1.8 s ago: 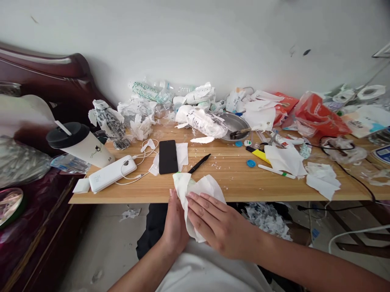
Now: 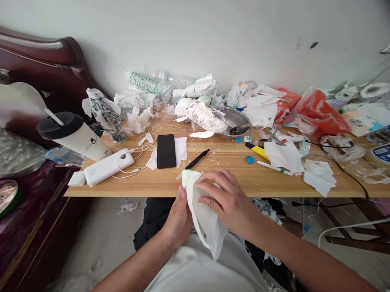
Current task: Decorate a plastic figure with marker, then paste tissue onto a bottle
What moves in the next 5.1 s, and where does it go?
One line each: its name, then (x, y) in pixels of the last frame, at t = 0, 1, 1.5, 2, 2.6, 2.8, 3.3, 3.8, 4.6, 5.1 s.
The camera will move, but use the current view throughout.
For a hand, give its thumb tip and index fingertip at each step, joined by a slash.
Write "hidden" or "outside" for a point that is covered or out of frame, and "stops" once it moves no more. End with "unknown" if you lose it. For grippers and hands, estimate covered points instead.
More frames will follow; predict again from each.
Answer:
green-capped plastic bottle wrapped in white tissue: (201, 211) (204, 208) (202, 200) (196, 196) (196, 193) (199, 193) (202, 194) (205, 199) (199, 199) (201, 200)
left hand: (184, 184)/(196, 180) (189, 184)/(203, 183) (187, 181)/(206, 186) (178, 182)/(196, 181) (181, 182)/(196, 178) (179, 180)/(199, 176) (186, 182)/(202, 177) (180, 179)/(207, 180) (169, 183)/(180, 170) (175, 205)/(181, 178)
right hand: (201, 194)/(196, 188) (200, 188)/(194, 185) (203, 212)/(192, 200) (201, 222)/(184, 207) (198, 211)/(184, 196) (196, 214)/(185, 196) (198, 210)/(189, 193) (223, 206)/(218, 185) (224, 193)/(217, 174) (222, 197)/(224, 183)

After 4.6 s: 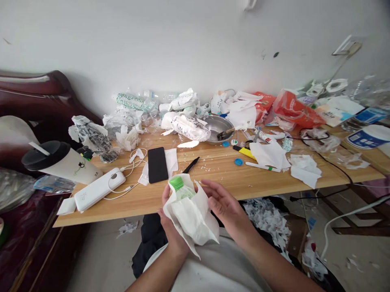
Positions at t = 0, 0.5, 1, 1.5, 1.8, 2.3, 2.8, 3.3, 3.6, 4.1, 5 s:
green-capped plastic bottle wrapped in white tissue: (189, 211) (188, 213) (189, 210) (188, 209) (198, 213) (200, 218) (196, 218) (191, 215) (193, 216) (188, 210) (182, 210)
left hand: (158, 199)/(170, 184) (162, 222)/(169, 192) (169, 215)/(171, 189) (168, 210)/(175, 187) (178, 196)/(188, 189) (188, 209)/(193, 194) (189, 216)/(195, 199) (173, 212)/(183, 206) (181, 218)/(187, 199) (183, 219)/(187, 203) (191, 228)/(187, 204)
right hand: (210, 202)/(204, 184) (208, 207)/(208, 193) (205, 212)/(200, 196) (204, 211)/(194, 194) (209, 195)/(206, 187) (210, 193)/(208, 196) (203, 191)/(203, 199) (218, 182)/(214, 181) (199, 206)/(199, 204) (210, 205)/(209, 212) (193, 224)/(192, 197)

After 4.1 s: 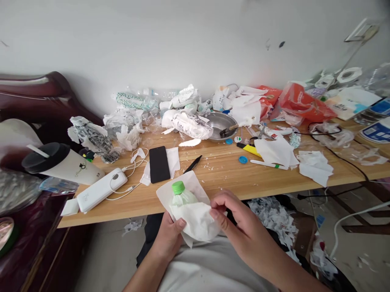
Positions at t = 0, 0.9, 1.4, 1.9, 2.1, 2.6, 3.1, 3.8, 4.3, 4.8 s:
green-capped plastic bottle wrapped in white tissue: (190, 211) (184, 211) (184, 212) (187, 214) (185, 214) (200, 236) (199, 231) (193, 237) (199, 216) (198, 213)
left hand: (185, 220)/(190, 203) (194, 230)/(190, 204) (190, 229)/(185, 202) (188, 214)/(186, 195) (187, 210)/(183, 190) (199, 220)/(192, 192) unknown
right hand: (213, 206)/(213, 213) (196, 227)/(194, 198) (205, 212)/(200, 192) (198, 199)/(196, 202) (203, 202)/(196, 201) (206, 195)/(193, 182) (209, 191)/(196, 178) (224, 167)/(196, 169) (228, 160)/(220, 167) (220, 162)/(212, 169)

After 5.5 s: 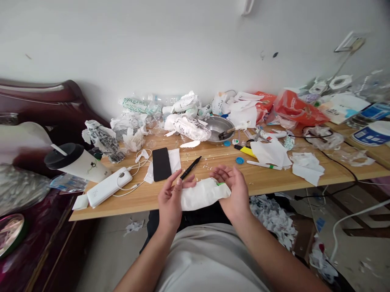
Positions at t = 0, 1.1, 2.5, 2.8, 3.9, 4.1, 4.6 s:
green-capped plastic bottle wrapped in white tissue: (203, 194) (181, 176) (189, 184) (188, 175) stops
stainless steel bowl: (219, 129) (219, 129) (217, 160) stops
wooden brush with tissue-wrapped handle: (228, 133) (228, 133) (233, 163) (237, 155) (225, 152) (219, 156) (225, 157)
left hand: (180, 179)/(181, 169) (185, 187)/(178, 171) (180, 188)/(189, 176) (178, 177)/(187, 169) (175, 177)/(186, 168) (175, 178)/(185, 168) (179, 175)/(187, 168)

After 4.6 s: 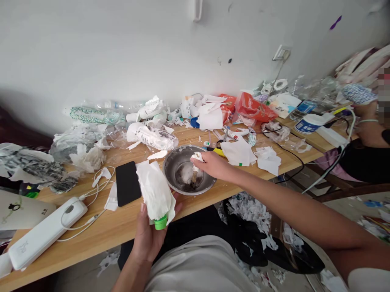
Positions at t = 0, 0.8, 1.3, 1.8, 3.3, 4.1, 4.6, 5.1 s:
green-capped plastic bottle wrapped in white tissue: (156, 194) (151, 203) (146, 205) (151, 204) (141, 212) (149, 221) (146, 217) (144, 214)
wooden brush with tissue-wrapped handle: (196, 166) (208, 154) (212, 169) (216, 157) (215, 181) (209, 165) stops
left hand: (143, 200)/(157, 185) (146, 213)/(151, 199) (149, 218)/(139, 201) (152, 217)/(142, 199) (136, 232)/(130, 205) (142, 230)/(141, 216) unknown
right hand: (192, 160)/(203, 167) (210, 146)/(210, 154) (220, 170)/(219, 168) (222, 159)/(222, 156) (234, 186)/(224, 180) (170, 200)/(170, 199) (192, 203)/(190, 200) unknown

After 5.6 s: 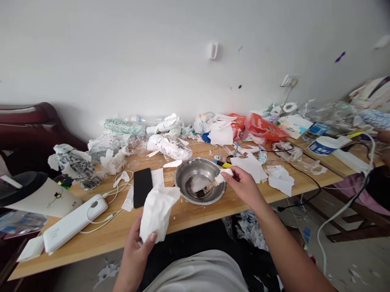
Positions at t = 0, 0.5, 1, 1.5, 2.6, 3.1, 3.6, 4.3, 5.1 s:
green-capped plastic bottle wrapped in white tissue: (157, 213) (161, 207) (167, 202) (161, 198) (171, 204) (166, 210) (165, 211) (161, 212) (159, 228)
wooden brush with tissue-wrapped handle: (215, 183) (224, 177) (207, 165) (211, 163) (214, 178) (222, 207) (227, 216) (219, 204) (213, 193)
left hand: (154, 228)/(149, 210) (160, 221)/(152, 205) (158, 208)/(165, 192) (155, 205)/(160, 192) (173, 221)/(160, 201) (172, 221)/(160, 199) (159, 223)/(154, 200) (156, 225)/(147, 203) (145, 248)/(163, 230)
right hand: (222, 173)/(223, 176) (220, 173)/(223, 176) (205, 161)/(211, 169) (210, 162)/(212, 169) (223, 173)/(218, 178) (237, 209)/(227, 201) (239, 213)/(230, 203) unknown

